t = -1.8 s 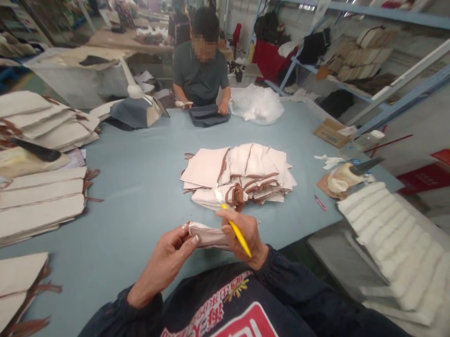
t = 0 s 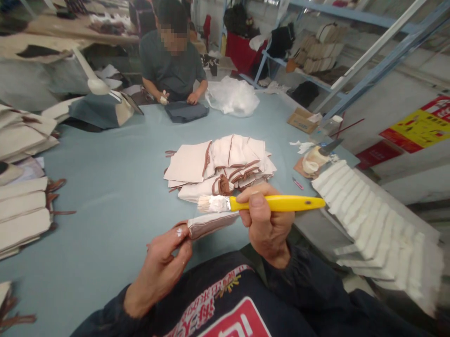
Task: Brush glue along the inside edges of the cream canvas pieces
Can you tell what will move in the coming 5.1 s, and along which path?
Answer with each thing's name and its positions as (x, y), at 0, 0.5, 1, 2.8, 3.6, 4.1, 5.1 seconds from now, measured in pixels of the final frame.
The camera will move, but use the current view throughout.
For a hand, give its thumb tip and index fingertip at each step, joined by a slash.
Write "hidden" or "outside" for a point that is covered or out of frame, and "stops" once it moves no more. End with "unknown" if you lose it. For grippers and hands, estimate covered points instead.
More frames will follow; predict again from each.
yellow-handled glue brush: (260, 203) (221, 233) (225, 229) (227, 212) (230, 160) (227, 164) (223, 241)
cream canvas piece with brown trim: (210, 225) (195, 211) (192, 211) (199, 203) (205, 205) (196, 215) (199, 222)
left hand: (188, 238)/(193, 249) (179, 238)/(184, 248) (181, 235)/(184, 247) (183, 227)/(187, 224) (180, 226)/(182, 233) (176, 235)/(174, 252) (183, 241)/(191, 246)
right hand: (253, 196)/(238, 205) (208, 228)/(203, 240) (215, 223)/(205, 235) (236, 190)/(225, 210) (227, 155)/(217, 158) (221, 160)/(213, 162) (212, 239)/(205, 247)

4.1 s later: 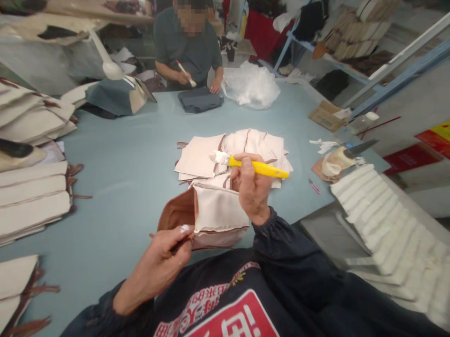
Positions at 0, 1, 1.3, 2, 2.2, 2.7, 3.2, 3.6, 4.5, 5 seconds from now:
yellow-handled glue brush: (249, 166) (243, 257) (255, 238) (243, 232) (244, 231) (253, 213) (255, 222) (233, 218) (232, 177) (244, 212)
cream canvas piece with brown trim: (210, 217) (212, 223) (207, 221) (206, 218) (208, 217) (215, 228) (212, 236) (206, 234) (203, 218) (199, 245)
left hand: (189, 237)/(186, 255) (194, 243)/(203, 250) (193, 245)/(201, 253) (195, 238)/(201, 246) (201, 235)/(210, 235) (212, 225)/(208, 214) (209, 228)/(206, 225) (206, 227)/(206, 221) (185, 236)/(186, 246) (188, 248)/(188, 262)
right hand: (243, 160)/(232, 161) (231, 252)/(222, 261) (235, 234)/(227, 240) (233, 228)/(225, 237) (237, 226)/(229, 235) (245, 209)/(235, 217) (229, 216)/(222, 218) (225, 211)/(218, 214) (225, 174)/(219, 172) (236, 203)/(227, 211)

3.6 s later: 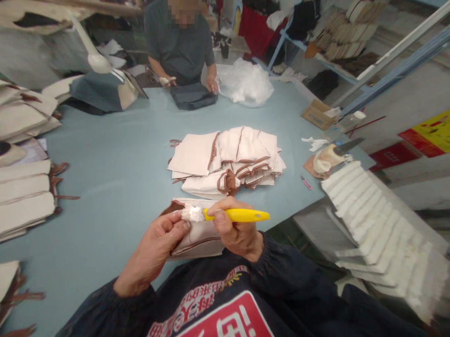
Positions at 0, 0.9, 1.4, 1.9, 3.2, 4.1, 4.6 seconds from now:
yellow-handled glue brush: (225, 215) (224, 174) (236, 209) (235, 238) (235, 203) (236, 190) (222, 185)
cream canvas piece with brown trim: (198, 232) (196, 216) (192, 244) (187, 215) (219, 244) (209, 242) (205, 234)
left hand: (198, 225)/(199, 219) (177, 235)/(178, 245) (180, 247)/(180, 261) (179, 247)/(184, 259) (204, 235)/(206, 219) (190, 230)/(194, 224) (190, 224)/(191, 217)
right hand: (217, 209)/(210, 212) (217, 171)/(211, 170) (228, 200)/(219, 208) (223, 229)/(215, 241) (226, 202)/(221, 211) (234, 187)/(224, 191) (214, 186)/(208, 185)

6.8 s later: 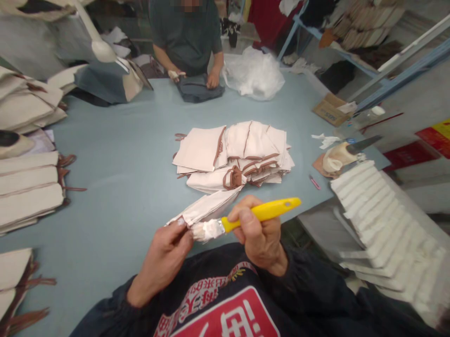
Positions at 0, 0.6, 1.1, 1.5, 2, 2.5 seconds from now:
yellow-handled glue brush: (245, 217) (264, 214) (249, 231) (238, 245) (240, 260) (293, 203)
cream canvas piece with brown trim: (204, 210) (226, 235) (217, 241) (208, 250) (215, 230) (217, 229)
left hand: (193, 230)/(192, 242) (213, 235)/(212, 233) (207, 239)/(202, 240) (195, 241)/(194, 235) (209, 243)/(203, 240) (214, 257)/(224, 274)
right hand: (236, 214)/(227, 225) (243, 214)/(234, 216) unknown

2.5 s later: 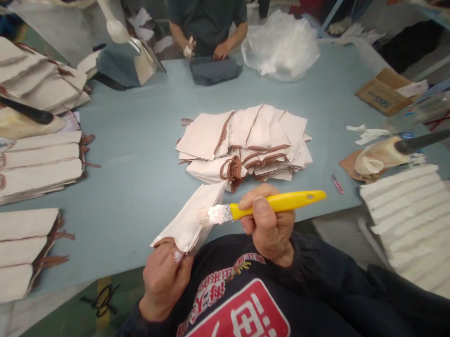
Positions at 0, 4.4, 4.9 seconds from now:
cream canvas piece with brown trim: (191, 220) (21, 161) (14, 163)
left hand: (182, 248)/(186, 267) (81, 145)/(77, 141) (74, 148)/(71, 145)

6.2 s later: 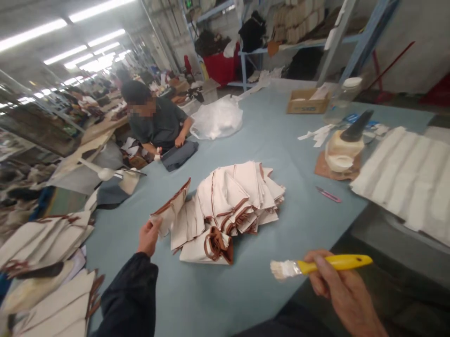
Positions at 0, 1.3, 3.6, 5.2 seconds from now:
yellow-handled glue brush: (320, 265) (220, 320) (401, 169) (365, 153)
cream canvas piece with brown trim: (171, 208) (191, 324) hidden hidden
left hand: (164, 215)/(166, 217) (172, 292)/(169, 292) unknown
right hand: (314, 253)/(304, 265) (210, 313)/(216, 317) (401, 161)/(399, 161) (358, 153)/(359, 151)

